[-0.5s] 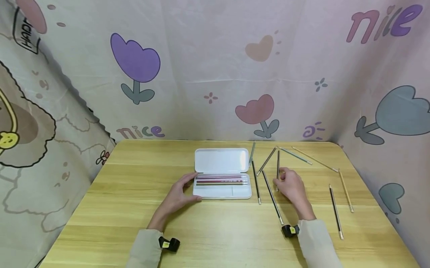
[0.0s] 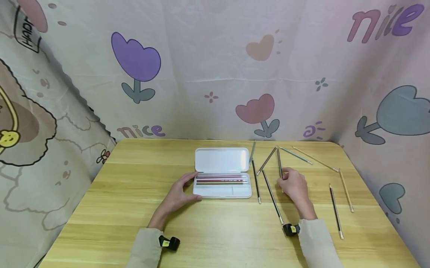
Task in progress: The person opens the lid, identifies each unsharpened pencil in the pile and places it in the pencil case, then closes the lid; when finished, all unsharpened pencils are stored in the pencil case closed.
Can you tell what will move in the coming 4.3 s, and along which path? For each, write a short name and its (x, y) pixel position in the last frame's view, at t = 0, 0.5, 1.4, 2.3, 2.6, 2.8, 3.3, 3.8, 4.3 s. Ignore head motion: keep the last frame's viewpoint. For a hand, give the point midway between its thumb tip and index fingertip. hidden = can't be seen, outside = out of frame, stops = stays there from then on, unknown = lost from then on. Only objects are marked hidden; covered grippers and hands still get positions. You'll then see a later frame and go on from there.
dark striped unsharpened pencil: (280, 168) (270, 159) (239, 176) (222, 181) stops
right hand: (279, 176) (273, 172) (249, 179) (232, 181) (232, 181) (237, 178) (257, 180) (265, 191) (267, 191)

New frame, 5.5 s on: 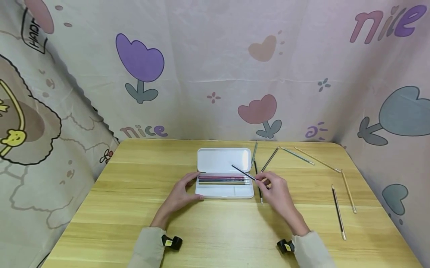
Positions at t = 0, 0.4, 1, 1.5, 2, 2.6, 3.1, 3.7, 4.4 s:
white hinged pencil case: (224, 173) (224, 173) (224, 173) (224, 173) (224, 173) (225, 174) (225, 177) (224, 184) (223, 185)
dark striped unsharpened pencil: (252, 177) (240, 178) (225, 179) (224, 180) (224, 182) (224, 182) (224, 182) hidden hidden
right hand: (252, 182) (243, 182) (228, 180) (225, 181) (235, 168) (249, 154) (248, 158) (243, 175) (238, 183)

